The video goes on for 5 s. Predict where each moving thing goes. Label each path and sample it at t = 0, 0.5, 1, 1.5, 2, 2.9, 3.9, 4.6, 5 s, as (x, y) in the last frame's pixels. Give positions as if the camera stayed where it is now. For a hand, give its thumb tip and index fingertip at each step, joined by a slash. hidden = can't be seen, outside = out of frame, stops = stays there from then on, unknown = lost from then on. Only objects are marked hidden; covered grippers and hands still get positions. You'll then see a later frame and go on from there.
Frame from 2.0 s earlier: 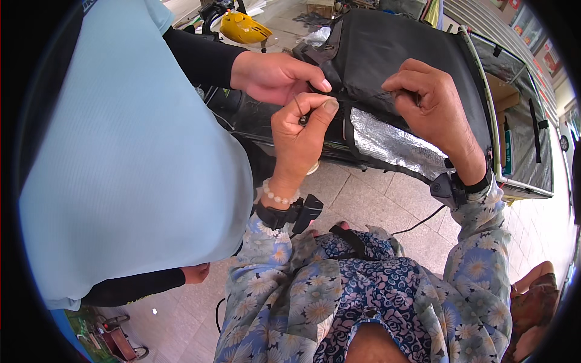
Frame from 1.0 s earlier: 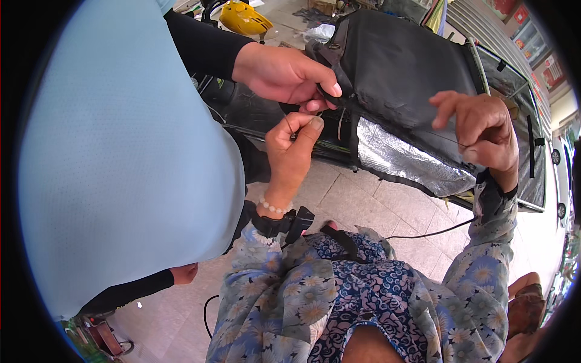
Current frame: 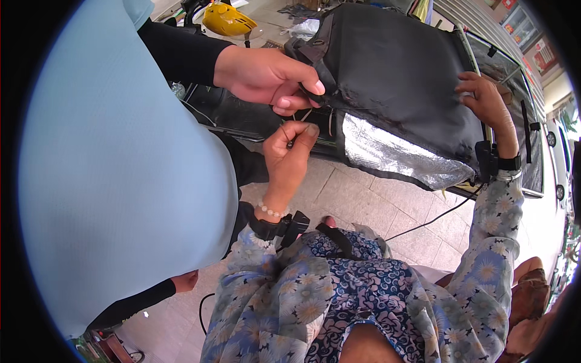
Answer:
metal awl with ring handle: (290, 143) (296, 138) (289, 134) (289, 133) (317, 138) (326, 126) (301, 114) (343, 97) (330, 94)
black sewing thread: (304, 118) (355, 112) (345, 103) (346, 104) (354, 115) (378, 119) (356, 81) (366, 88) (363, 82)
black foil-lined delivery box lid: (399, 77) (399, 77) (399, 77) (399, 77) (399, 77) (399, 77) (410, 70) stops
left hand: (315, 130)/(316, 132) (321, 125)/(322, 126) (315, 118)/(313, 121) (326, 116)/(324, 124) (354, 124)/(355, 125) (335, 103)/(342, 90) (333, 95)/(334, 86) (354, 85)/(360, 81) (353, 82)/(361, 77)
right hand: (466, 92)/(464, 83) (382, 114)/(383, 102) (389, 97)/(399, 93) (373, 88)/(366, 90) (358, 108)/(365, 100) (360, 107)/(356, 106) (381, 88)/(380, 82) (381, 92)/(383, 89) (373, 85)/(377, 83)

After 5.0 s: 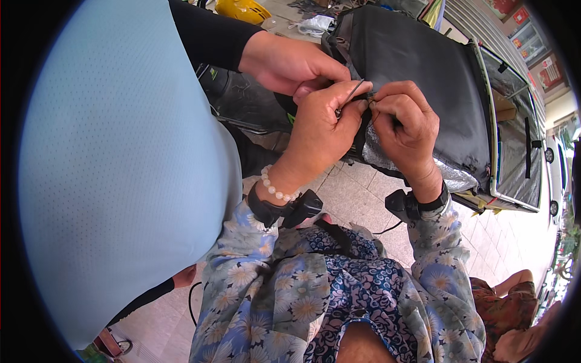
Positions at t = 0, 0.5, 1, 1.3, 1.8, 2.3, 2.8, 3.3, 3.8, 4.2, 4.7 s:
metal awl with ring handle: (340, 111) (324, 124) (263, 158) (271, 197) (272, 201) (272, 204) (301, 152) (288, 149) (280, 158) (296, 148) (281, 128)
black sewing thread: (370, 103) (354, 115) (321, 127) (327, 157) (305, 182) (323, 151) (334, 135) (329, 124) (330, 135) (335, 122) (353, 138)
black foil-lined delivery box lid: (422, 82) (417, 87) (418, 93) (414, 91) (408, 93) (407, 92) (412, 92) (414, 89) stops
left hand: (361, 101)/(370, 97) (349, 117)/(352, 117) (286, 139)/(289, 134) (293, 207)/(291, 202) (269, 225)/(269, 222) (304, 192)/(294, 162) (322, 138)/(316, 137) (313, 126)/(306, 140) (317, 141)/(314, 146) (290, 118)/(313, 141) (300, 110)/(308, 130)
right hand: (380, 105)/(383, 106) (366, 118)/(373, 120) (362, 126)/(367, 124) (359, 130)/(362, 127) (353, 136)/(354, 138) (351, 135)/(353, 136) (354, 132)/(356, 132) (363, 128)/(363, 127) (360, 130)/(365, 127) (356, 103)/(354, 121) (338, 100)/(347, 117)

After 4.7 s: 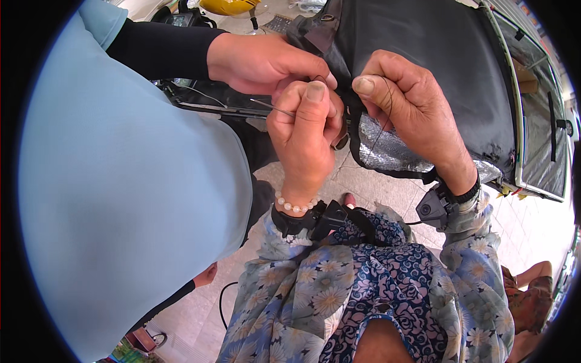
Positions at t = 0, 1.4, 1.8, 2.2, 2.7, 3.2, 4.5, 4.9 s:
metal awl with ring handle: (295, 115) (317, 157) (307, 165) (314, 155) (355, 136) (356, 141) hidden hidden
black sewing thread: (379, 123) (337, 111) (339, 130) (346, 143) (367, 138) (375, 137) hidden hidden
black foil-lined delivery box lid: (428, 65) (428, 65) (432, 73) (440, 88) (439, 94) (440, 94) (443, 92) (442, 98)
left hand: (315, 93)/(326, 115) (326, 121)/(334, 141) (319, 139)/(321, 153) (327, 159)/(326, 145) (366, 140)/(371, 131) (375, 143)/(375, 137) (368, 136)/(369, 130) (373, 142)/(375, 137)
right hand: (359, 78)/(370, 98) (366, 108)/(362, 111) (358, 130)/(357, 126) (372, 139)/(369, 137) (373, 140)/(372, 140) (371, 123)/(372, 124) (371, 119)/(375, 123) (370, 126)/(373, 130)

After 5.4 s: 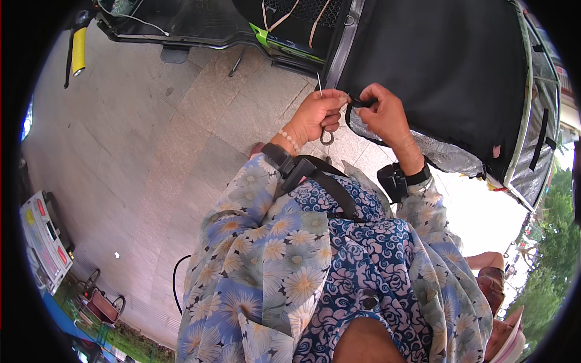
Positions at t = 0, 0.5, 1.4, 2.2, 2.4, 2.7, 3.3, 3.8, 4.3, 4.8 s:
metal awl with ring handle: (324, 118) (325, 125) (320, 126) (309, 115) (308, 104) (310, 105) (314, 105) (317, 106) (309, 114) (288, 148)
black sewing thread: (350, 103) (359, 118) (373, 148) (406, 144) (405, 140) (402, 142) (406, 195) (371, 140) (343, 103) (322, 130)
black foil-lined delivery box lid: (431, 71) (433, 63) (429, 94) stops
left hand: (344, 99)/(347, 101) (345, 111)/(345, 113) (345, 107)/(345, 109) (331, 106)/(327, 107) (331, 99)/(327, 100) (331, 99)/(327, 100) (347, 128)/(354, 111) (335, 85)/(337, 88) (331, 97)/(336, 99) (309, 135)/(312, 137)
right hand: (361, 109)/(362, 99) (350, 118)/(352, 116) (404, 179)/(403, 177) (483, 178)/(477, 178) (481, 178)/(474, 179) (480, 179)/(472, 183) (415, 227)/(415, 222) (414, 74)/(420, 62) (350, 111)/(349, 106) (351, 112)/(347, 108)

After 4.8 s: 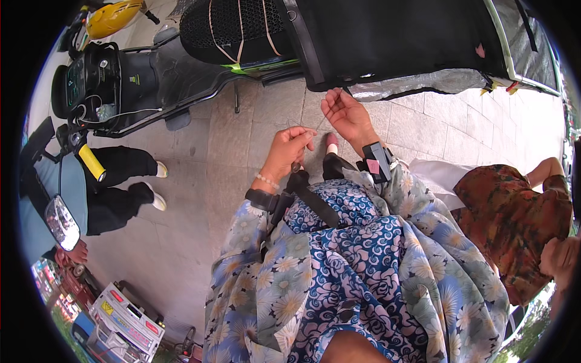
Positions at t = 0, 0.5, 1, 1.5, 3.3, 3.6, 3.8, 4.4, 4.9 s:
metal awl with ring handle: (295, 154) hidden hidden hidden hidden (289, 221) hidden hidden hidden
black sewing thread: (320, 123) (341, 90) (338, 97) (346, 96) hidden hidden hidden hidden hidden
left hand: (308, 134)/(314, 134) (281, 172)/(279, 153) (251, 130)/(250, 127) (317, 126)/(306, 122) (211, 169)/(210, 166) (302, 218)/(303, 207) (323, 198)/(324, 186) (305, 209)/(302, 211) (302, 52)/(313, 78)
right hand: (341, 92)/(335, 90) (343, 94)/(340, 92) (335, 105)/(331, 101) (337, 105)/(333, 103) (346, 162)/(343, 162) (328, 189)/(322, 190) (324, 185)/(318, 185) (326, 142)/(323, 142) (322, 76)/(294, 77)

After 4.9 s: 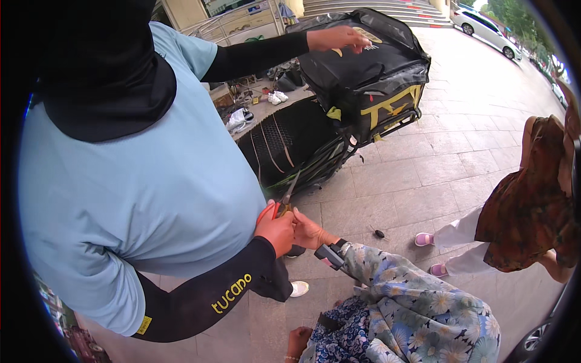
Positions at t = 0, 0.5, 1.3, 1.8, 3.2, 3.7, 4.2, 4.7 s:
scissors with red and yellow handles: (283, 203) (283, 203) (283, 203) (283, 203) (283, 203) (385, 200) (409, 227) (409, 250)
left hand: (272, 199)/(283, 216) (311, 328)/(309, 328) (340, 315)/(338, 317) (356, 313)/(353, 314) (358, 315)/(356, 317) (354, 317)/(353, 319) (353, 316)/(353, 314) (366, 302)/(365, 304)
right hand: (294, 209)/(280, 216) (345, 195)/(330, 194) (417, 210)/(408, 210) (427, 208)/(421, 209) (407, 172)/(381, 162) (408, 190)/(398, 191) (421, 215)/(417, 218) (416, 237)/(414, 240)

